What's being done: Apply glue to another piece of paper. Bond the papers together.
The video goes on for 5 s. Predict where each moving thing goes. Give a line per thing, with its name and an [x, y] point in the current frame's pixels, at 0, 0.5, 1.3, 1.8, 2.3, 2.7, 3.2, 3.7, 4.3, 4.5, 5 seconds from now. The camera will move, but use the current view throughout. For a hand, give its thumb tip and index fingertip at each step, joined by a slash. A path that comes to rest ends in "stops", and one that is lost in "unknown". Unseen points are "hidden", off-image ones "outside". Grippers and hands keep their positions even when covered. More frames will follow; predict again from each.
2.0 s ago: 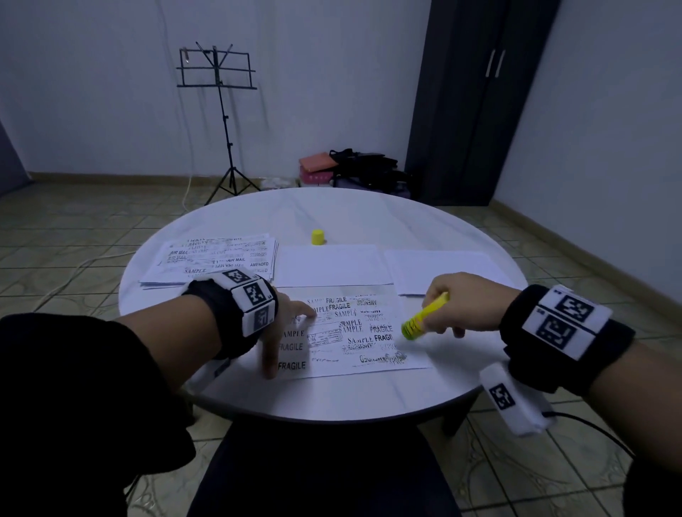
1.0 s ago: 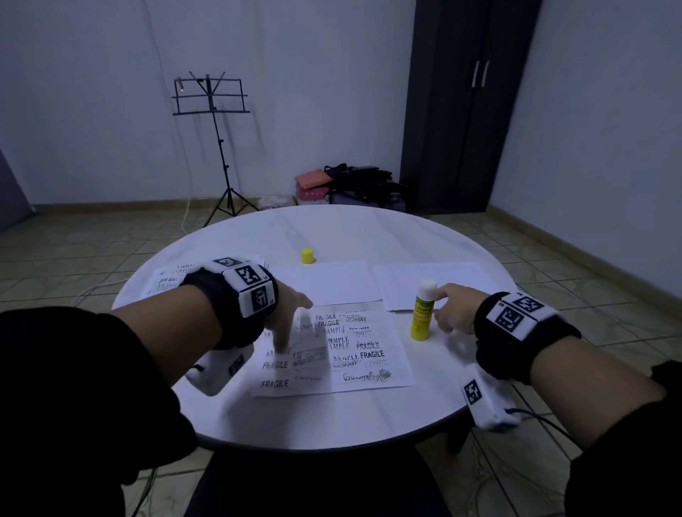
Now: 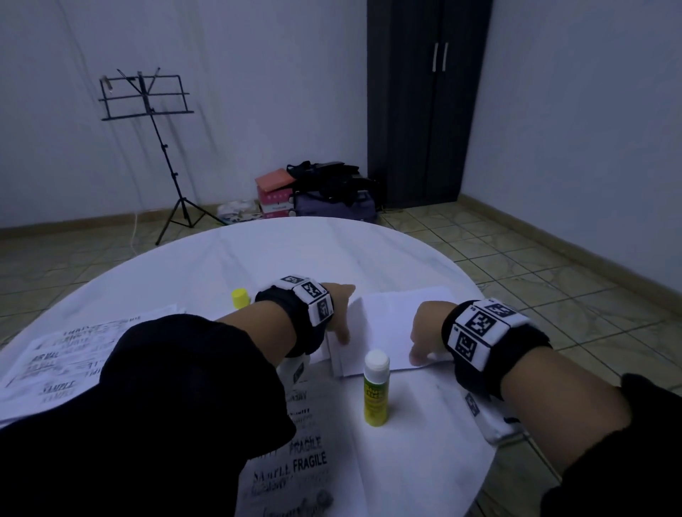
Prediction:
blank white paper sheet: [394, 325] [400, 325] [394, 313] [352, 296] [261, 322] [206, 404] [219, 466] [233, 476] [246, 465] [248, 464] [254, 460]
left hand: [351, 337]/[348, 278] [343, 317]/[353, 309] [341, 317]/[345, 313] [295, 302]/[305, 293] [204, 330]/[209, 327] [112, 426]/[133, 399] [112, 501]/[145, 457] [151, 516]/[157, 491] outside/[158, 498] stops
right hand: [403, 360]/[431, 346] [413, 367]/[428, 343] [422, 341]/[429, 322] [425, 343]/[437, 346] [461, 384]/[465, 390] [328, 478]/[347, 478] [321, 461]/[332, 454] [338, 477]/[357, 469] [336, 482]/[361, 473] [338, 482]/[364, 475] [345, 485]/[364, 480]

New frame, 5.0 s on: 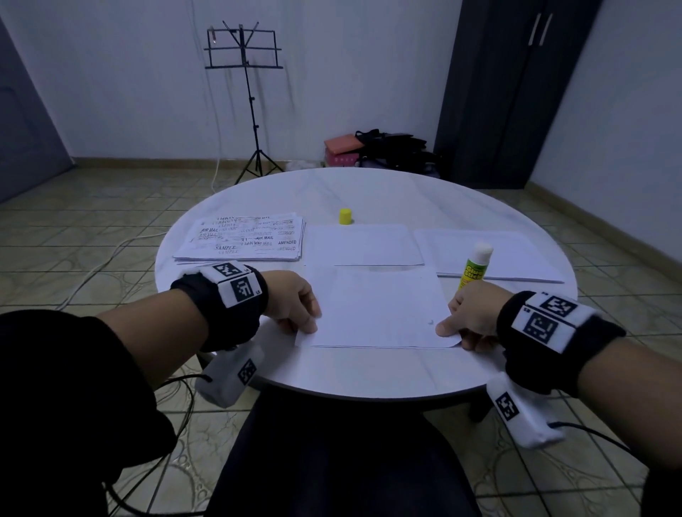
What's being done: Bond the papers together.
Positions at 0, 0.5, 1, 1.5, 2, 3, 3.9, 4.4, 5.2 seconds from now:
blank white paper sheet: [375, 307] [374, 307] [366, 317] [366, 317] [366, 317] [366, 317] [348, 320] [338, 273] [353, 227]
left hand: [313, 329]/[316, 314] [313, 329]/[315, 315] [306, 316]/[318, 294] [414, 342]/[398, 302] [317, 346]/[320, 278] [285, 355]/[296, 287] [298, 309]/[302, 258] [277, 274]/[291, 250] [328, 263]/[315, 239]
right hand: [442, 333]/[462, 324] [443, 336]/[460, 326] [451, 337]/[440, 309] [452, 336]/[450, 313] [451, 331]/[453, 331] [406, 358]/[382, 294] [428, 369]/[402, 299] [381, 296]/[400, 294] [383, 255]/[398, 250]

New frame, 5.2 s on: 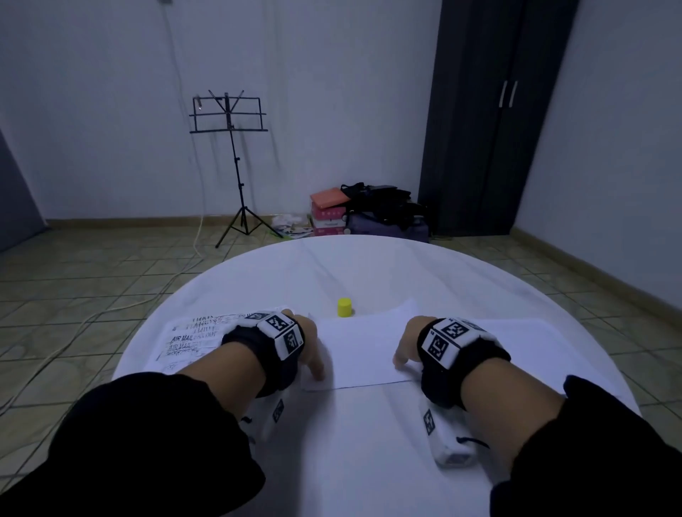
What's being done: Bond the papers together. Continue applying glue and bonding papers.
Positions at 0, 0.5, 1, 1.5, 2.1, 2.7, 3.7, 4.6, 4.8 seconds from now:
yellow glue stick: [533, 410] [533, 410] [533, 410] [533, 410] [533, 410] [533, 410] [533, 410] [522, 421] [496, 404]
blank white paper sheet: [527, 350] [527, 350] [527, 350] [527, 350] [527, 350] [517, 352] [527, 341] [395, 450] [392, 467]
left hand: [330, 382]/[312, 340] [361, 381]/[344, 345] [459, 414]/[439, 373] [465, 375]/[454, 354] [469, 372]/[443, 310] [473, 372]/[463, 295] [469, 344]/[470, 335] [323, 476]/[326, 410] outside/[317, 425]
right hand: [396, 364]/[414, 358] [382, 393]/[401, 390] [517, 510]/[516, 499] [560, 400]/[577, 410] [551, 392]/[541, 372] [548, 390]/[537, 370] [546, 372]/[546, 357] [512, 428]/[506, 421] [480, 406]/[488, 400]

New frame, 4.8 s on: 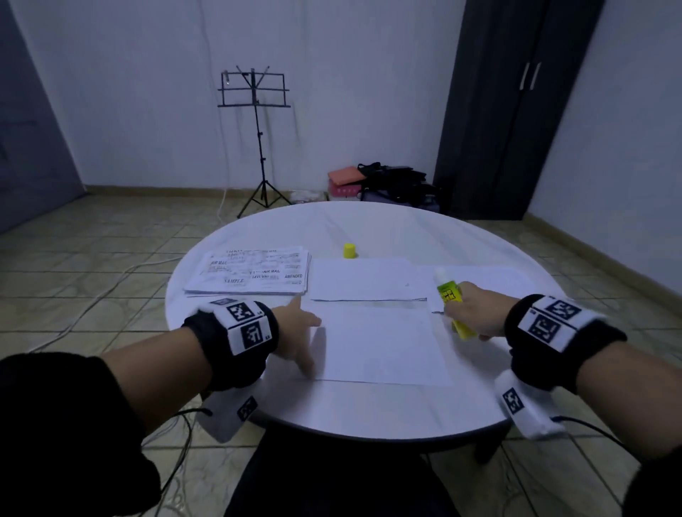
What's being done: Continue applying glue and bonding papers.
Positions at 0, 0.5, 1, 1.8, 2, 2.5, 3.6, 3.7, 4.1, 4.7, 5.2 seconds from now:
yellow glue stick: [453, 302] [333, 283] [369, 291] [313, 322] [320, 338] [438, 341] [465, 306] [469, 301] [468, 311] [469, 304] [469, 304]
left hand: [317, 370]/[321, 318] [311, 380]/[313, 355] [306, 373]/[323, 342] [303, 377]/[309, 323] [303, 379]/[316, 334] [302, 381]/[323, 325] [299, 380]/[323, 321] [301, 380]/[323, 316] [301, 381]/[324, 317] [264, 330]/[262, 291] [221, 278]/[211, 256]
right hand: [443, 307]/[450, 305] [318, 278]/[342, 284] [357, 286]/[380, 291] [293, 320]/[319, 320] [300, 337]/[324, 335] [422, 340]/[438, 337] [469, 314]/[466, 307] [467, 305]/[465, 307] [464, 327]/[471, 313] [391, 341]/[408, 350] [284, 275]/[303, 263]

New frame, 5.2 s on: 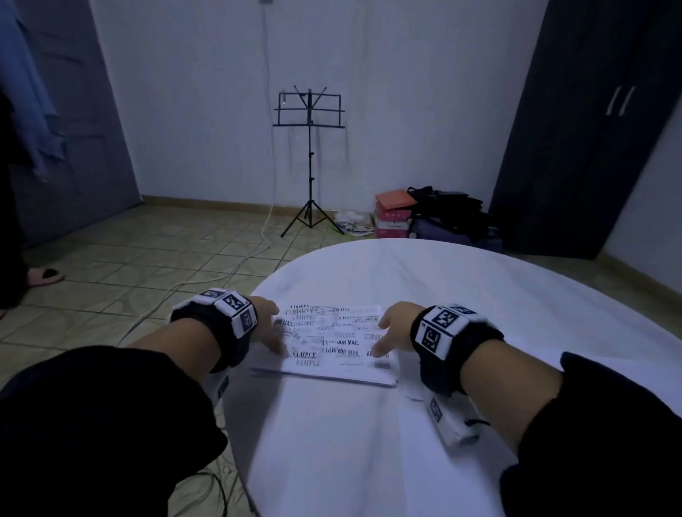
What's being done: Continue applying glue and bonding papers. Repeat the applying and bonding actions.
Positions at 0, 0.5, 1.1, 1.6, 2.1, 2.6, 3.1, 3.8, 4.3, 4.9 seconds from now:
paper sheet stamped SAMPLE and AIR MAIL: [328, 339] [320, 337] [316, 308] [426, 378] outside outside outside outside outside outside
left hand: [288, 348]/[275, 313] [283, 361]/[272, 336] [283, 350]/[249, 289] [316, 364]/[319, 327] [428, 503]/[439, 488] outside/[437, 507] outside/[433, 505] outside/[430, 505] outside/[430, 500] outside/[560, 478]
right hand: [370, 357]/[389, 334] [346, 358]/[373, 332] [355, 325]/[349, 317] [476, 387]/[464, 375] outside outside outside outside outside/[615, 504] outside/[620, 511]

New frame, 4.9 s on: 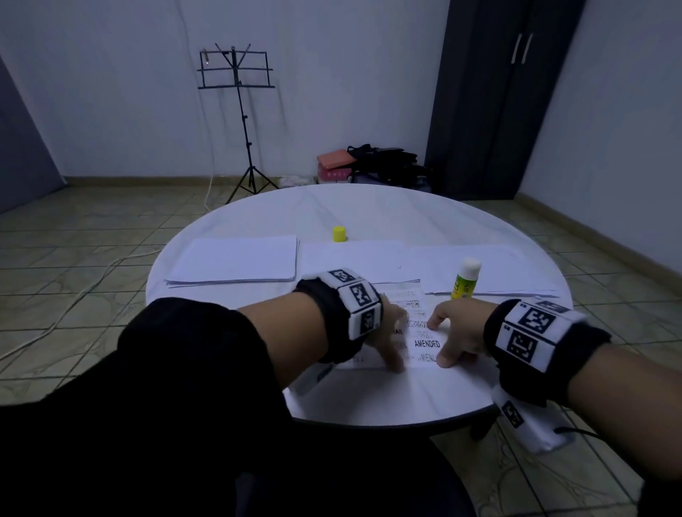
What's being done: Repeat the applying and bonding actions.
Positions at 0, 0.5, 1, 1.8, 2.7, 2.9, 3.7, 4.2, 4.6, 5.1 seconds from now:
paper sheet stamped SAMPLE and AIR MAIL: [389, 325] [389, 325] [389, 325] [389, 325] [354, 356] [348, 323] [341, 232] [339, 227] stops
left hand: [405, 368]/[400, 315] [296, 371]/[308, 311] [286, 370]/[301, 317] [287, 372]/[301, 304] [283, 333]/[302, 316] [277, 303]/[289, 289] [331, 271]/[308, 261] [320, 275]/[308, 254] [220, 254]/[223, 236] [209, 266]/[198, 243]
right hand: [436, 361]/[430, 322] [437, 360]/[425, 338] [310, 364]/[291, 332] [432, 390]/[406, 322] [414, 372]/[409, 328] [390, 325]/[400, 316] [387, 265]/[389, 259] [386, 263]/[385, 260] [284, 259]/[298, 255] [277, 279]/[292, 268]

